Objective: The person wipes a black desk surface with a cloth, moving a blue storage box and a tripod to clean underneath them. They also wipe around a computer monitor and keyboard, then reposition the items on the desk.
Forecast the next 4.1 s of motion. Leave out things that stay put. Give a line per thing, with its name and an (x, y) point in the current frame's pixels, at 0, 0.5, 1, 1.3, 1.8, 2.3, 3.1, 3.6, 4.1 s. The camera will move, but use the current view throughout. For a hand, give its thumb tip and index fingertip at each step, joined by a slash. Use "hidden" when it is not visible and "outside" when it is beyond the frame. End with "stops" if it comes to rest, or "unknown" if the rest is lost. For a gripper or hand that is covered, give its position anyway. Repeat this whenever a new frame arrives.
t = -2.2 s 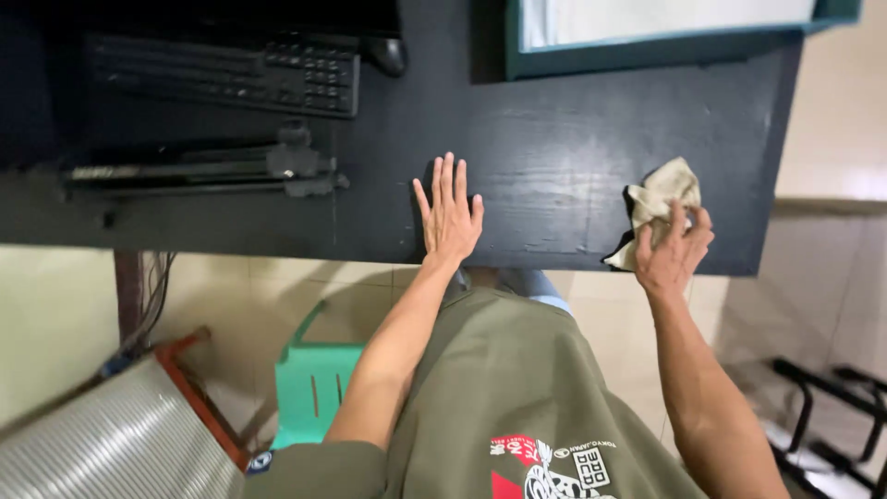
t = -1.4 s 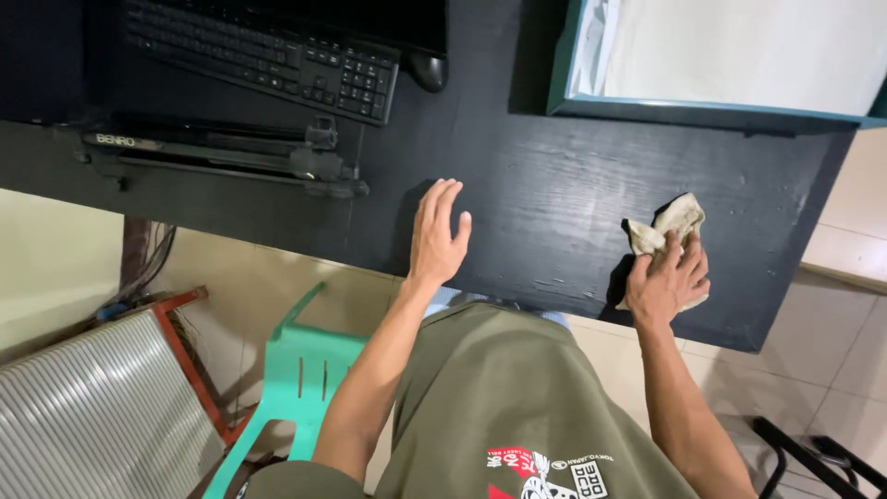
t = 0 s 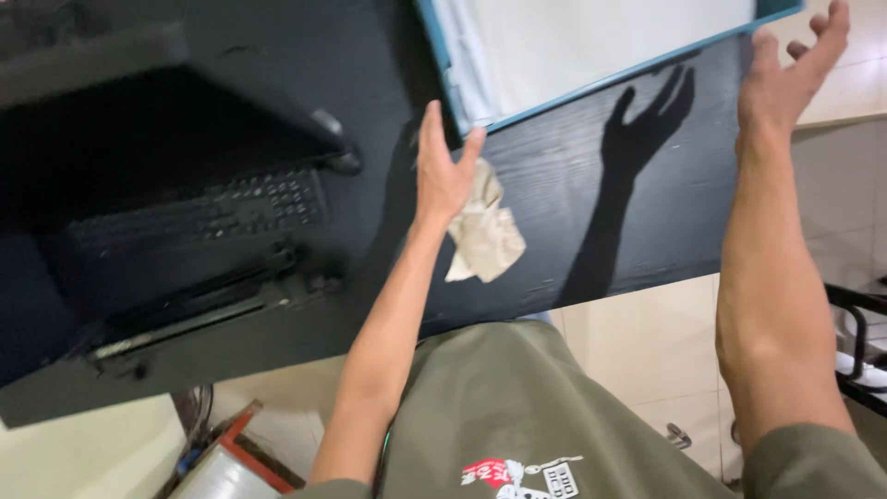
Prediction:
blue storage box with papers: (589, 44) (572, 28) (572, 32) (587, 21) (571, 22) stops
black folded Benro tripod: (215, 308) (215, 308) (215, 308) (215, 308) (215, 308) (215, 308) (214, 304) (292, 293) (398, 261)
left hand: (478, 131)/(433, 103) (448, 105)/(439, 67) (438, 95)/(423, 62) (443, 127)/(424, 109) (336, 265)/(335, 244) (174, 352)/(155, 355) (185, 331)/(216, 317) (284, 322)/(280, 325) (384, 294)/(384, 278)
right hand: (759, 57)/(834, 3) (752, 15)/outside (746, 16)/outside (735, 29)/(767, 10) (525, 207)/(541, 171) (276, 322)/(247, 264) (248, 326)/(206, 279) (322, 317)/(271, 274) (452, 296)/(417, 242)

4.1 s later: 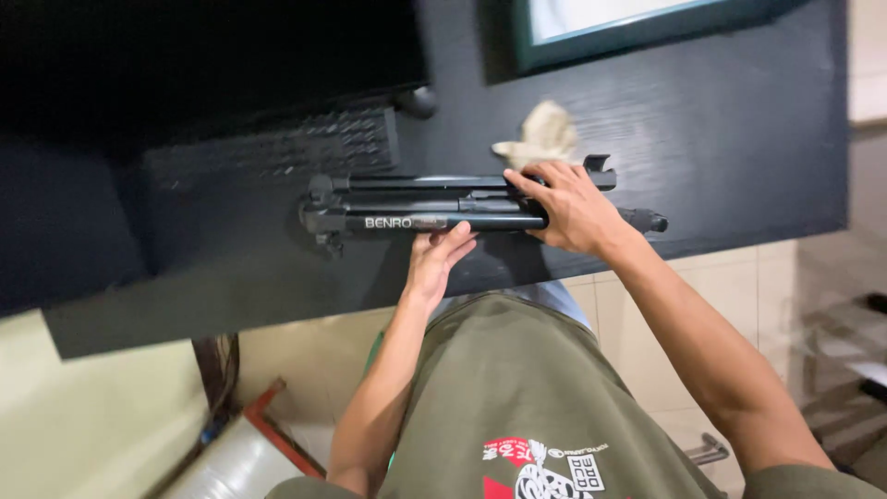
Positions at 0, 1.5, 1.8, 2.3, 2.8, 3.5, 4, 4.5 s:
black folded Benro tripod: (471, 205) (704, 140) (681, 93) (697, 68) stops
black wired mouse: (417, 101) (417, 101) (417, 101) (417, 101) (417, 101) (417, 101) (446, 101) (474, 158)
left hand: (463, 229)/(460, 217) (706, 139)/(688, 148) (682, 96)/(672, 117) (680, 91)/(682, 106) (553, 150)/(579, 145) (401, 140)/(406, 131) (400, 119)/(409, 117) (471, 170)/(457, 157)
right hand: (534, 233)/(508, 171) (807, 146)/(794, 89) (781, 86)/(766, 47) (775, 114)/(816, 66) (628, 180)/(638, 141) (427, 126)/(439, 74) (433, 121)/(453, 76) (467, 187)/(503, 156)

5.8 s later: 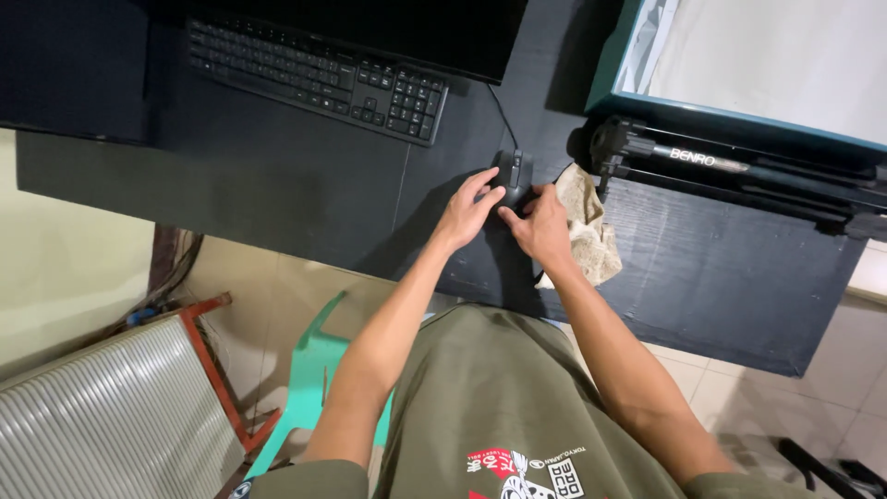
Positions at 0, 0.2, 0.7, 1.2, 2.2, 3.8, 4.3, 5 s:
black keyboard: (316, 80) (316, 80) (316, 80) (315, 78) (335, 151) (323, 146) stops
left hand: (499, 191)/(493, 169) (497, 195)/(493, 170) (422, 186)/(429, 153) (223, 80)/(182, 48) (229, 155)/(210, 135) (263, 141)/(252, 92) (299, 193)/(307, 135) (296, 188)/(305, 134)
right hand: (500, 211)/(535, 193) (501, 214)/(532, 188) (465, 201)/(489, 176) (418, 135)/(450, 107) (438, 176)/(457, 182) (214, 219)/(209, 199) unknown

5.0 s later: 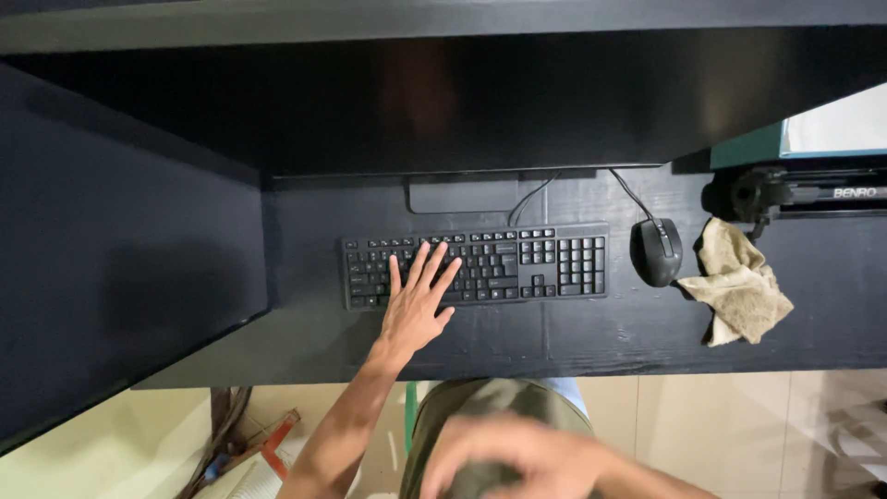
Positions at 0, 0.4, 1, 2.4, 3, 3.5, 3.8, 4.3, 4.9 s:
beige cloth: (737, 284) (737, 271) (739, 275) (733, 304) (664, 247) (655, 208) (650, 212) (653, 213) (637, 228)
left hand: (452, 312)/(458, 259) (458, 311)/(452, 252) (456, 310)/(454, 250) (454, 307)/(448, 248) (426, 288)/(408, 261) (430, 292)/(413, 264) (430, 291)/(413, 265) stops
right hand: (478, 495)/(446, 481) (704, 282)/(715, 264) (712, 294)/(725, 269) (716, 313)/(727, 297) (650, 269)/(653, 240) (638, 232)/(644, 196) (631, 228)/(635, 186) (635, 233)/(637, 198) (642, 253)/(630, 225)

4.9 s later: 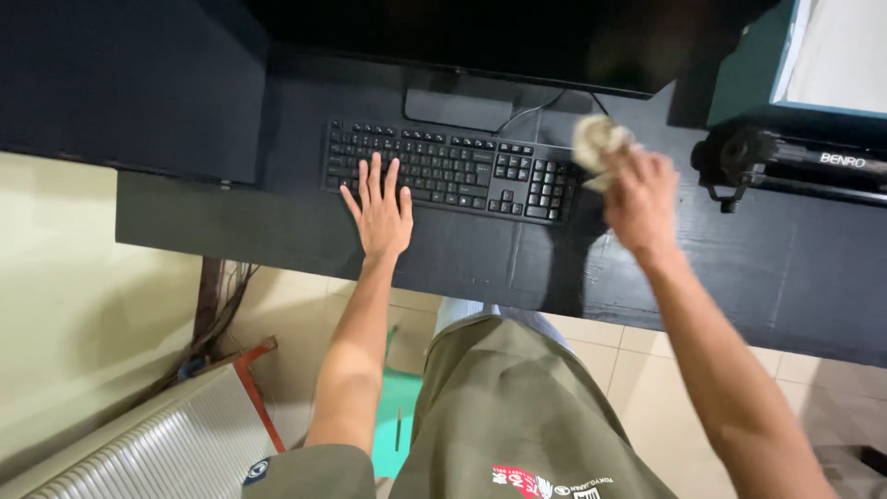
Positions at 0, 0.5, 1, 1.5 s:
beige cloth: (606, 150) (547, 201) (555, 206) (523, 241)
left hand: (405, 190)/(394, 161) (407, 228)/(395, 191) (389, 242)/(386, 206) (327, 227)/(325, 196)
right hand: (612, 188)/(603, 154) (539, 236)/(525, 196) (527, 235)/(526, 191) (496, 256)/(503, 221)

